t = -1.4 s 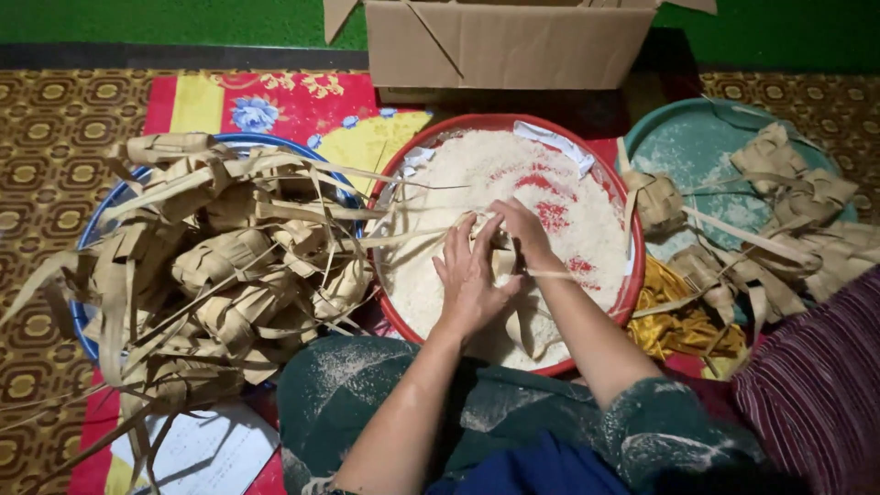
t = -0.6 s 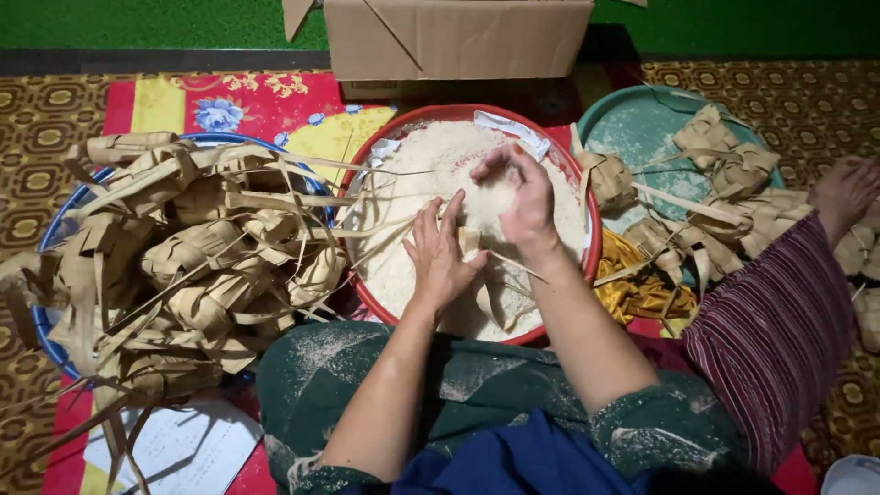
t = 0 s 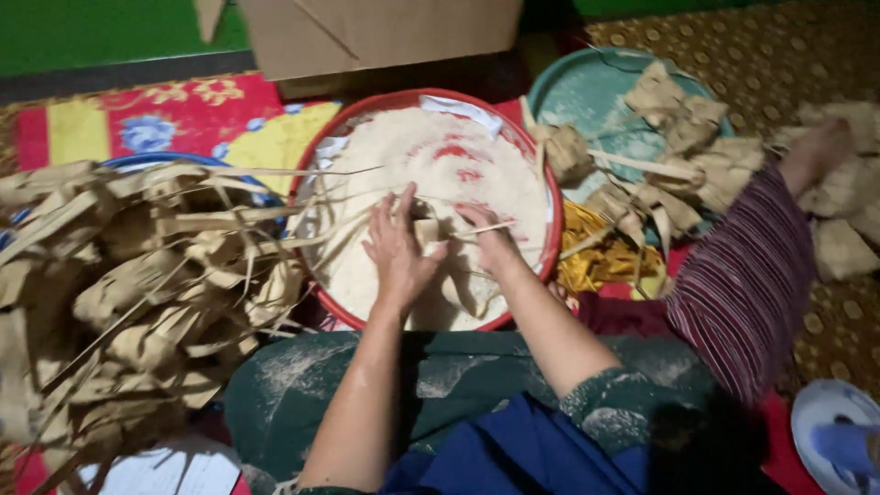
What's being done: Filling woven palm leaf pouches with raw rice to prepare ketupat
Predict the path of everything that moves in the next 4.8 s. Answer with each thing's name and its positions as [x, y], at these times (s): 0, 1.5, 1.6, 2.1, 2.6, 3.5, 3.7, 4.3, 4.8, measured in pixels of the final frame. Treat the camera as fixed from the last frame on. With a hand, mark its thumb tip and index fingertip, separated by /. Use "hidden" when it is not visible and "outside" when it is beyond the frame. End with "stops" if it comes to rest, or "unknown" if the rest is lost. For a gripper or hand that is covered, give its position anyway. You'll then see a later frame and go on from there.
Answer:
right hand: [456, 204]/[452, 199] [459, 208]/[458, 209] [469, 202]/[466, 215] [474, 106]/[455, 117] [466, 176]/[453, 178] [478, 129]/[461, 135] [461, 142]/[443, 149] [451, 227]/[450, 228] [494, 165]/[480, 161]

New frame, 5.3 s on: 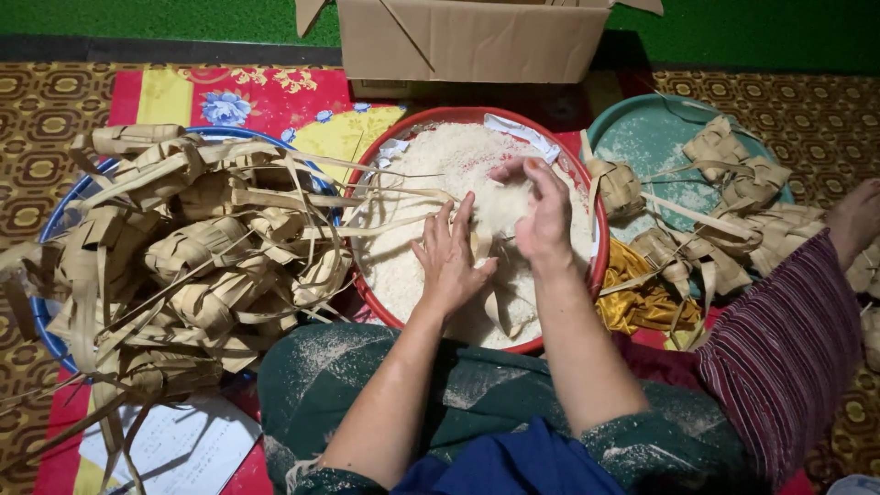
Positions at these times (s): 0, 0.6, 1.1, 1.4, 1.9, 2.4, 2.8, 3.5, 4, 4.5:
woven palm leaf pouch: [474, 242] [473, 243] [474, 244] [474, 243] [473, 241] [475, 239] [472, 240] [469, 234] [462, 232] [504, 221]
left hand: [496, 264]/[471, 193] [490, 266]/[470, 193] [488, 268]/[470, 192] [489, 267]/[466, 192] [490, 267]/[466, 197] [490, 262]/[469, 196] [487, 262]/[466, 206] [483, 252]/[442, 193] [488, 260]/[437, 199] [520, 280]/[468, 190]
right hand: [533, 160]/[512, 161] [466, 200]/[476, 199] [532, 171]/[516, 171] [480, 225]/[471, 207] [477, 213]/[478, 202] [511, 270]/[530, 255] [517, 272]/[516, 256] [490, 258]/[483, 243] [463, 230]/[479, 216] [539, 227]/[529, 234]

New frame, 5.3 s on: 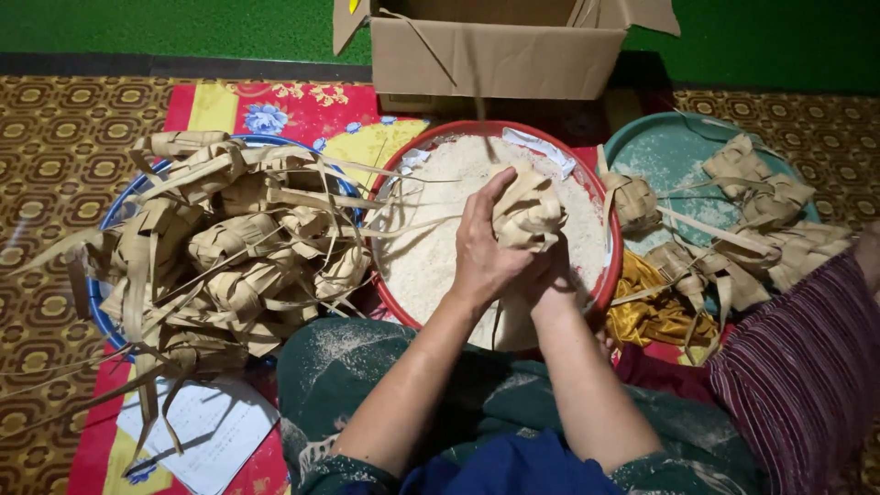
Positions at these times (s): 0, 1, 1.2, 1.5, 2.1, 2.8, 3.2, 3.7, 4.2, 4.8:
woven palm leaf pouch: [527, 213] [533, 202] [537, 207] [524, 212] [499, 252] [505, 269] [481, 249] [483, 255] [486, 248] [491, 233]
left hand: [546, 248]/[514, 169] [540, 237]/[525, 146] [541, 232]/[526, 152] [540, 229]/[507, 148] [504, 281]/[482, 212] [499, 293]/[503, 242] [462, 273]/[464, 232] [452, 205]/[434, 192] [466, 209]/[459, 185] [462, 204]/[484, 209]
right hand: [532, 220]/[524, 226] [561, 225]/[539, 219] [555, 173]/[536, 149] [554, 193]/[544, 164] [507, 228]/[513, 192] [508, 222]/[505, 198] [503, 228]/[500, 205] [515, 197]/[510, 198] [477, 201]/[478, 207] [476, 271]/[493, 214]

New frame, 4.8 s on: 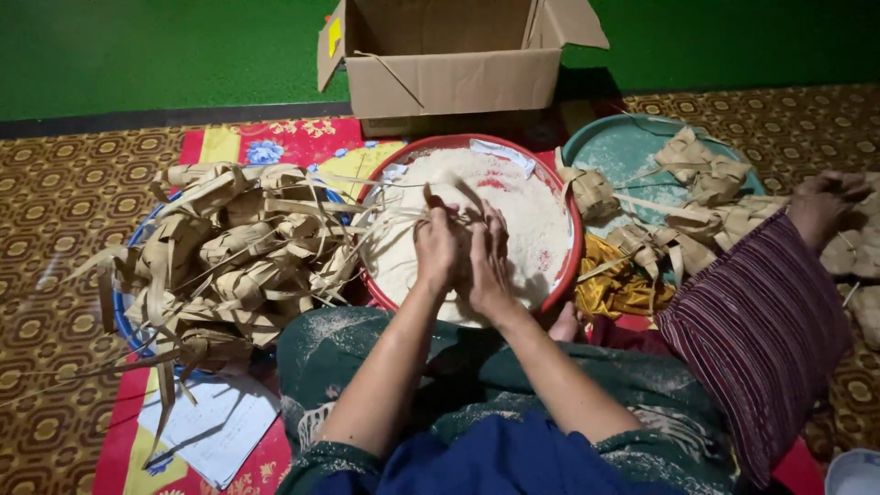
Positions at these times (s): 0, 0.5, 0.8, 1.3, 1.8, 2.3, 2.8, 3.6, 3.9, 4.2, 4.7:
woven palm leaf pouch: [459, 220] [473, 217] [503, 226] [615, 186] [653, 198] [641, 199] stops
woven palm leaf pouch: [687, 250] [687, 250] [687, 250] [687, 250] [687, 250] [702, 261] [752, 257] [421, 234] [436, 243] [433, 249] [429, 247]
left hand: [441, 206]/[463, 212] [462, 221]/[459, 224] [483, 244]/[484, 226] [457, 250]/[443, 233] [448, 253]/[437, 239] [442, 256]/[434, 241] [458, 269]/[454, 253] [470, 268]/[420, 239] [472, 288]/[422, 226] [462, 271]/[413, 228] [434, 249]/[418, 234]
right hand: [458, 264]/[467, 212] [458, 254]/[470, 215] [486, 223]/[475, 203] [631, 158]/[631, 167] [604, 234]/[596, 219] [701, 271]/[703, 266] [753, 239]/[763, 232] [462, 235]/[452, 236] [453, 243]/[458, 210] [459, 254]/[447, 223] [448, 268]/[434, 256]

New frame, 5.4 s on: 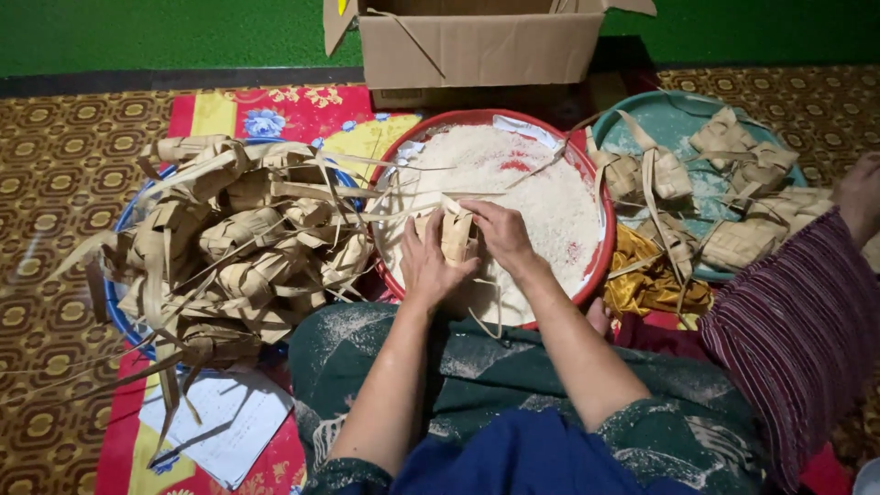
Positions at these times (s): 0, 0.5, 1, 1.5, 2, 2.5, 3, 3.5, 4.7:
woven palm leaf pouch: [457, 235] [401, 204] [427, 223] [456, 238] stops
left hand: [481, 258]/[442, 209] [429, 223]/[372, 182] [451, 248]/[410, 205] [478, 260]/[438, 209] [481, 254]/[466, 215] stops
right hand: [474, 217]/[460, 202] [448, 281]/[447, 262] [445, 265]/[438, 253] [474, 229]/[469, 217] [540, 216]/[543, 207] [532, 187]/[516, 187] [514, 231]/[532, 220] [525, 169]/[513, 170] [533, 165]/[515, 168]

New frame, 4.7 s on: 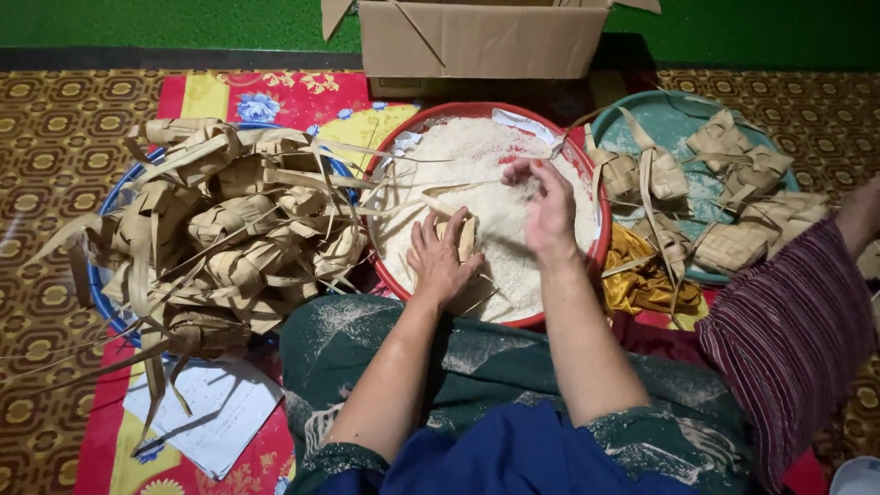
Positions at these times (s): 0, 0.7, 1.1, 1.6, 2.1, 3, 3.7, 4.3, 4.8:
right hand: [539, 162]/[520, 165] [539, 192]/[521, 192] [523, 176]/[507, 179] [539, 212]/[517, 215] [522, 167]/[505, 165] [532, 163]/[514, 162] [539, 212]/[519, 210] [542, 184]/[539, 180] [532, 196]/[514, 194]

